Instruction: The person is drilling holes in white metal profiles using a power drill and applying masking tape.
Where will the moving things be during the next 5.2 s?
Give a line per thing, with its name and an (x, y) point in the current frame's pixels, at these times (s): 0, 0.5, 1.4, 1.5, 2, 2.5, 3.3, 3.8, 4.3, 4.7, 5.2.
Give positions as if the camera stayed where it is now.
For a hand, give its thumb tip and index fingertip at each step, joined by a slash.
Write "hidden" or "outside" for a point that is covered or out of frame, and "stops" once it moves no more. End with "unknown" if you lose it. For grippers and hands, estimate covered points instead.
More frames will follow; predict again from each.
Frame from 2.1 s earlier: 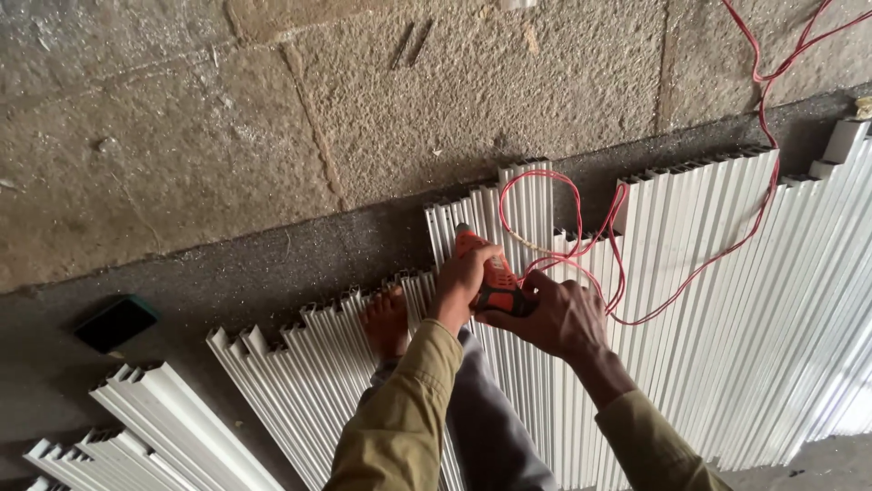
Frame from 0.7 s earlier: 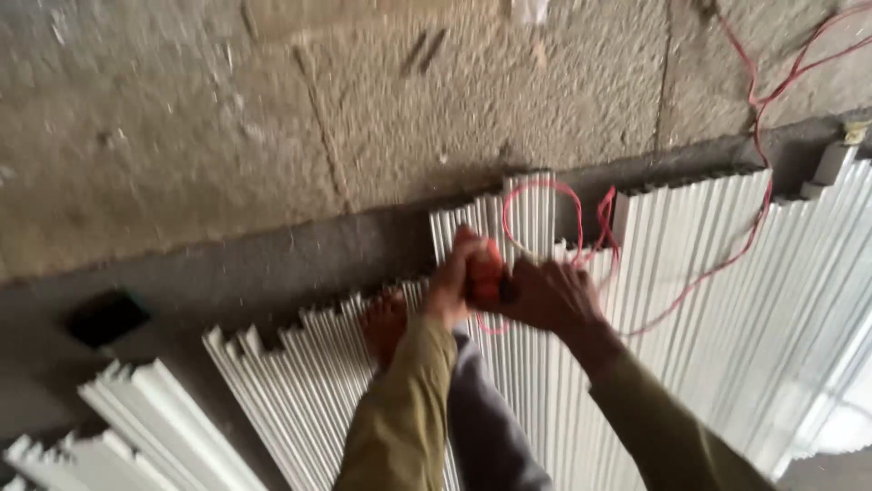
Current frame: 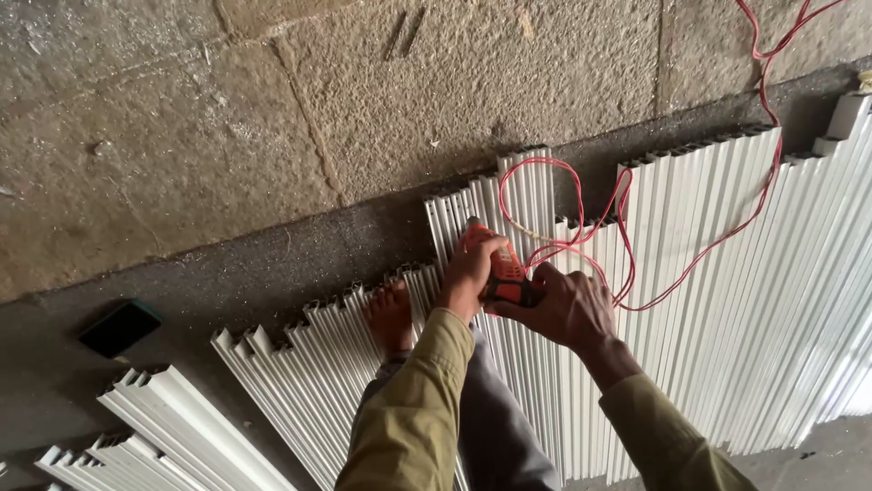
red and black power drill: (503, 270) (505, 268) (492, 270) (500, 275) (504, 273) (507, 268) (506, 265) (502, 268) (486, 263) (588, 315) outside
left hand: (500, 237)/(499, 235) (506, 234)/(499, 235) (489, 238)/(491, 241) (493, 245)/(498, 240) (504, 235)/(505, 242) (505, 235)/(505, 243) (504, 233)/(503, 243) (496, 234)/(501, 240) (482, 229)/(497, 238) (478, 249)/(487, 249) (432, 245)/(440, 235)
right hand: (494, 317)/(538, 294) (498, 314)/(542, 295) (486, 317)/(532, 288) (494, 327)/(538, 300) (500, 321)/(541, 293) (499, 315)/(539, 288) (496, 311)/(538, 284) (494, 310)/(538, 287) (478, 301)/(525, 271) (529, 349)/(571, 326) outside

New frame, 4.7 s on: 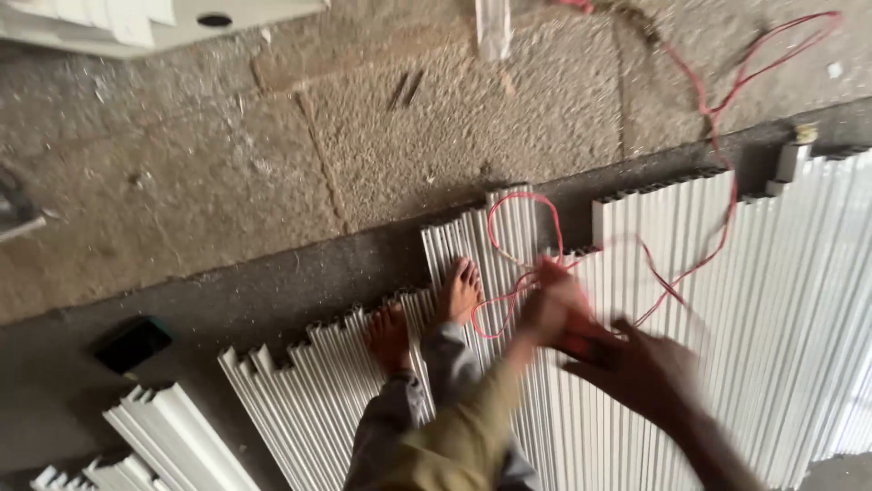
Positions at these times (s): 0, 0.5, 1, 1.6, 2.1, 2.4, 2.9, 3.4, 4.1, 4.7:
red and black power drill: (574, 316) outside (204, 422) outside (509, 446) (471, 338) (469, 291) (476, 275) (471, 272) (471, 264)
red power cord: (662, 293) (662, 293) (655, 424) outside (702, 179) stops
left hand: (475, 264)/(483, 264) (431, 266)/(439, 256) (467, 398)/(494, 364) outside (532, 446)/(531, 420) (481, 320)/(482, 321) (467, 256)/(417, 228) (481, 249)/(431, 239) (474, 246)/(461, 266) (475, 232)/(420, 226)
right hand: (523, 339)/(559, 323) outside/(641, 479) outside outside outside/(522, 489) (458, 403)/(509, 391) (458, 329)/(489, 296) (469, 317)/(498, 283) (472, 319)/(507, 296) (468, 305)/(504, 282)

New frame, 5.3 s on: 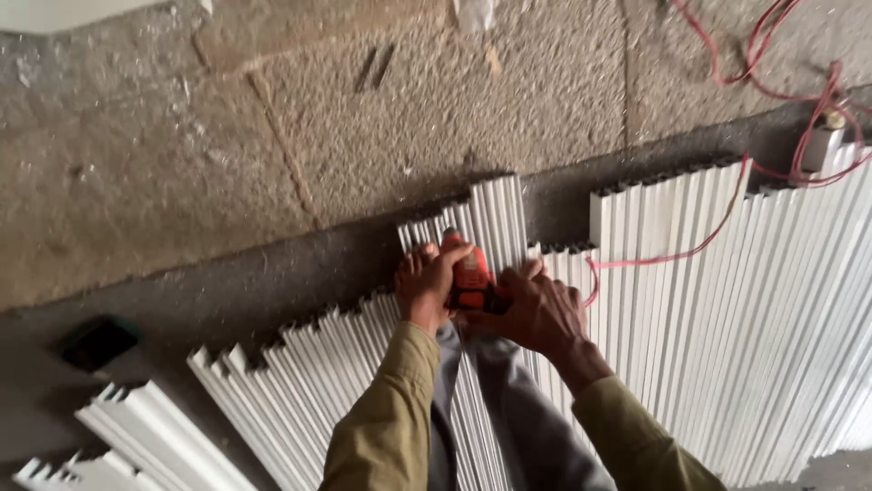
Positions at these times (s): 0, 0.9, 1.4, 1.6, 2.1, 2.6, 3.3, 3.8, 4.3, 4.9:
red and black power drill: (470, 277) (464, 256) (499, 296) (505, 290) (504, 284) (504, 287) (505, 276) (493, 282) (528, 277) (519, 261)
left hand: (469, 264)/(431, 254) (456, 238)/(457, 250) (498, 260)/(491, 278) (505, 253)/(502, 269) (499, 248)/(508, 260) (500, 250)/(490, 260) (498, 240)/(501, 258) (481, 243)/(499, 256) (522, 239)/(523, 257) (505, 227)/(519, 234)
right hand: (469, 331)/(510, 300) (463, 309)/(506, 289) (494, 343)/(530, 316) (502, 335)/(540, 311) (502, 326)/(534, 298) (504, 334)/(533, 303) (501, 322)/(539, 293) (493, 323)/(527, 290) (526, 325)/(562, 302) (517, 300)/(553, 277)

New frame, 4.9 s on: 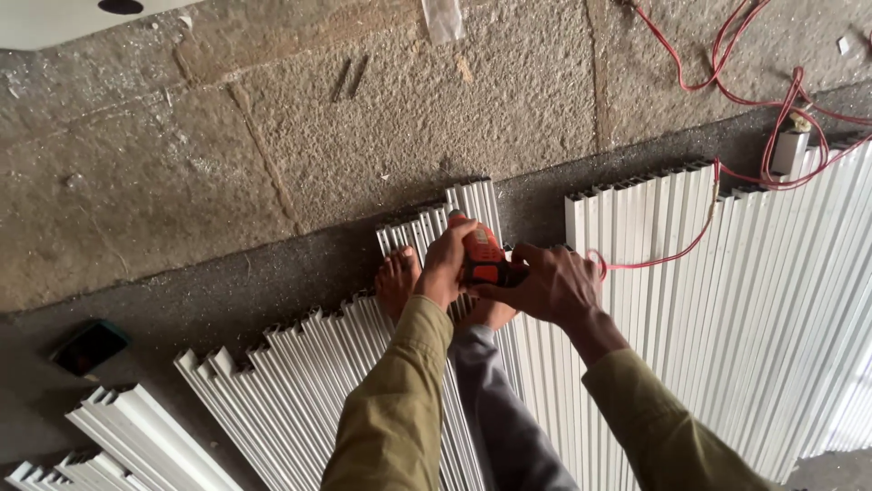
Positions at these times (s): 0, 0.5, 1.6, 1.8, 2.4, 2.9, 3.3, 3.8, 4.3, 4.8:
red and black power drill: (482, 255) (482, 270) (491, 259) (511, 265) (519, 252) (527, 255) (522, 250) (518, 250) stops
left hand: (471, 223)/(486, 231) (472, 232)/(481, 241) (479, 220)/(491, 232) (500, 229)/(511, 241) (511, 216)/(509, 237) (518, 221)/(517, 231) (517, 221)/(514, 231) (515, 217)/(515, 225) (501, 223)/(505, 226) (513, 214)/(511, 220)
right hand: (477, 291)/(514, 270) (478, 311)/(521, 290) (490, 302)/(531, 277) (507, 312)/(551, 287) (521, 291)/(556, 280) (532, 284)/(548, 277) (531, 284)/(553, 276) (521, 282)/(549, 271) (519, 299)/(555, 280) (517, 289)/(552, 277)

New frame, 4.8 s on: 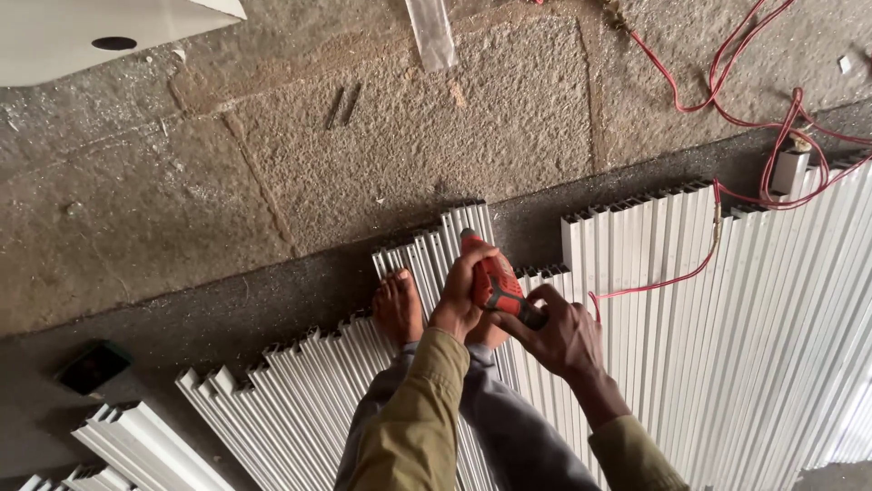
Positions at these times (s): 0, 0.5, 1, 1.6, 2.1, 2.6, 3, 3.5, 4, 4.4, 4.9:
red and black power drill: (495, 282) (488, 279) (491, 279) (499, 281) (493, 282) (499, 304) (506, 297) (500, 291) (491, 294) (488, 285) (500, 276)
left hand: (495, 250)/(494, 254) (486, 244)/(490, 248) (489, 240)/(495, 246) (495, 244)/(495, 251) (488, 247)/(491, 249) (501, 268)/(508, 277) (510, 262)/(514, 270) (501, 253)/(506, 260) (485, 259)/(497, 272) (479, 251)/(495, 269) (492, 244)/(498, 264)
right hand: (496, 325)/(532, 312) (488, 321)/(524, 308) (477, 313)/(516, 297) (493, 314)/(525, 301) (482, 317)/(515, 301) (490, 341)/(524, 328) (497, 332)/(529, 325) (493, 326)/(528, 314) (484, 338)/(517, 312) (478, 329)/(515, 294) (492, 321)/(525, 297)

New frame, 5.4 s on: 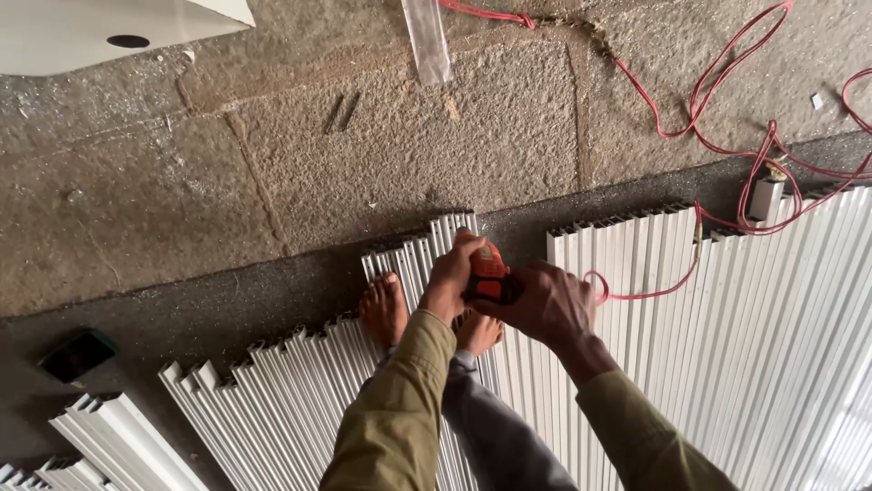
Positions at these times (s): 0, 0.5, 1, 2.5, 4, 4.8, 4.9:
red and black power drill: (489, 273) (499, 284) (509, 290) (508, 278) (511, 370) (522, 366) (519, 367)
left hand: (479, 240)/(490, 250) (486, 251)/(493, 268) (499, 258)/(507, 275) (496, 247)/(506, 266) (515, 347)/(510, 359) (522, 340)/(514, 351) (520, 342)/(512, 349)
right hand: (474, 310)/(511, 290) (486, 322)/(516, 299) (497, 325)/(531, 319) (503, 319)/(530, 295) (498, 413)/(531, 400) (514, 408)/(543, 389) (511, 407)/(541, 391)

